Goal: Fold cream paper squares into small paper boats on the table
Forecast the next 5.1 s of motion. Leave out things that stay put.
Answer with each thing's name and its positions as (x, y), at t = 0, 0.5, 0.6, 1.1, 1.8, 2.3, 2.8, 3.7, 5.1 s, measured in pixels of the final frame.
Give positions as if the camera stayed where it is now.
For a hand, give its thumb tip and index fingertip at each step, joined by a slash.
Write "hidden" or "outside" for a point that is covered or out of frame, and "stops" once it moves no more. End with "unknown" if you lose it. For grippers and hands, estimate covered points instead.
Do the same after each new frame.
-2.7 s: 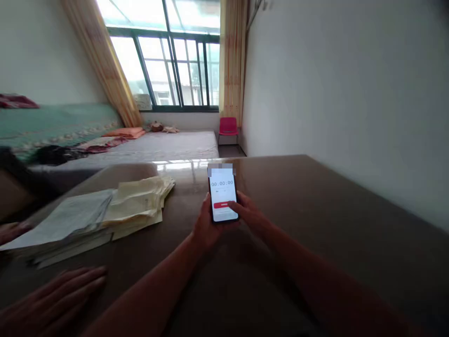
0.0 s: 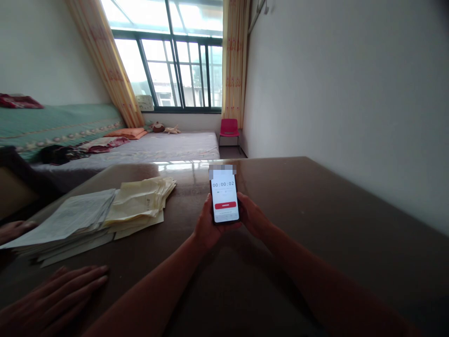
black smartphone: (224, 198) (224, 198) (224, 198) (224, 198) (224, 197) (224, 197) (224, 196) (195, 198) hidden
left hand: (213, 198)/(226, 191) (213, 197)/(229, 193) (214, 197)/(229, 193) (213, 197)/(230, 194) (213, 197)/(229, 194) (213, 197)/(229, 194) (212, 195)/(228, 194) (177, 199)/(201, 199) unknown

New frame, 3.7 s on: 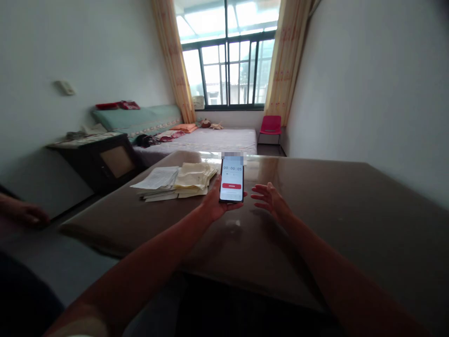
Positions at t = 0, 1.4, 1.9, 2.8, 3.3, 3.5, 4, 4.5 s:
cream paper sheet: hidden hidden hidden (191, 175) (193, 173) (194, 174) (193, 173) (244, 184)

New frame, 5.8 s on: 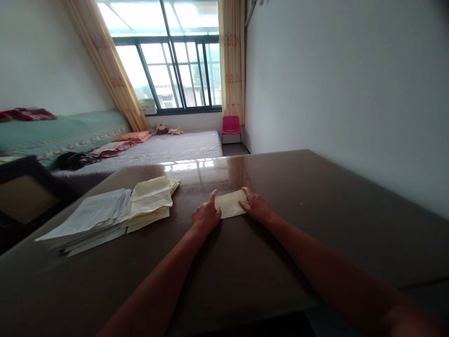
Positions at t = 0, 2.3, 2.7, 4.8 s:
stack of cream paper: (152, 200) (154, 211) (151, 227) (131, 242)
left hand: (219, 208)/(215, 191) (163, 180)/(164, 181) (163, 188)/(162, 193) (169, 180)/(172, 179)
right hand: (240, 202)/(243, 189) (237, 222)/(231, 205) (237, 222)/(231, 205) (233, 219)/(230, 202)

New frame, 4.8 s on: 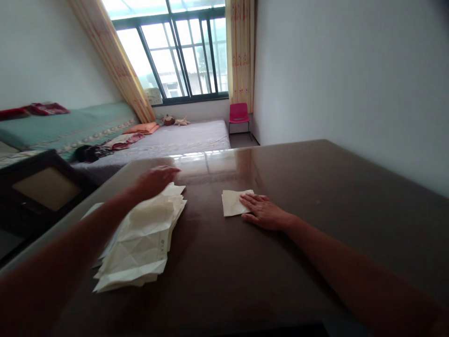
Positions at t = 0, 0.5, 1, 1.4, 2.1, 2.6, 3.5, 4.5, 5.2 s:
cream paper sheet: (238, 203) (241, 201) (242, 200) (243, 202) (245, 203) (248, 215) (241, 207) stops
left hand: (176, 177)/(179, 175) (245, 219)/(244, 202) (238, 212)/(245, 207) (236, 217)/(245, 217) (240, 219)/(244, 211) (238, 218)/(247, 218) (234, 212)/(230, 219) (248, 231)/(244, 211) (242, 231)/(245, 212)
right hand: (244, 217)/(240, 199) (252, 217)/(248, 197) (257, 211)/(247, 204) (255, 217)/(252, 217) (255, 215)/(251, 216) (261, 218)/(254, 219) (249, 201)/(256, 205) (248, 201)/(253, 201) (252, 219)/(239, 212)

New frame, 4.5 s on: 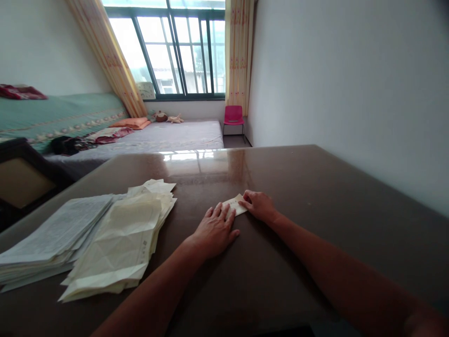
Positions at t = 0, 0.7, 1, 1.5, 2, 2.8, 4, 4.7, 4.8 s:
left hand: (239, 231)/(236, 211) (233, 231)/(237, 212) (234, 233)/(233, 212) (232, 223)/(225, 216) (233, 221)/(230, 193) (226, 215)/(233, 187) (225, 221)/(232, 221) (219, 225)/(234, 224) (220, 225)/(234, 224)
right hand: (240, 201)/(246, 202) (244, 219)/(231, 211) (245, 226)/(237, 213) (244, 217)/(242, 217) (242, 211)/(244, 211) (242, 212)/(236, 186) (253, 218)/(244, 218) (246, 213)/(251, 219) (246, 213)/(252, 218)

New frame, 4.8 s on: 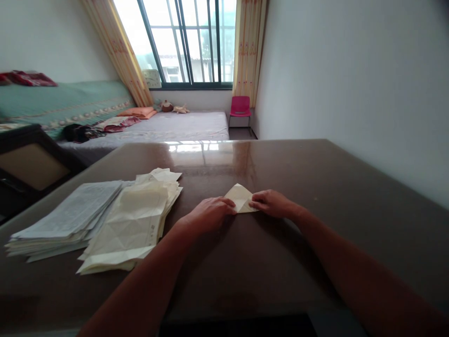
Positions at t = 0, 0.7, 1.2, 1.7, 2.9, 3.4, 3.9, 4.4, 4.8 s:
left hand: (224, 215)/(238, 215) (234, 215)/(244, 212) (235, 221)/(243, 216) (234, 220)/(242, 217) (231, 212)/(233, 208) (234, 211)/(236, 209) (246, 225)/(246, 222) (246, 227)/(245, 223) (247, 218)/(247, 218)
right hand: (250, 205)/(255, 210) (249, 206)/(256, 210) (249, 206)/(255, 208) (251, 212)/(244, 216) (247, 208)/(243, 210) (250, 200)/(247, 204) (250, 204)/(248, 210) (252, 209)/(250, 216) (254, 219)/(248, 216)

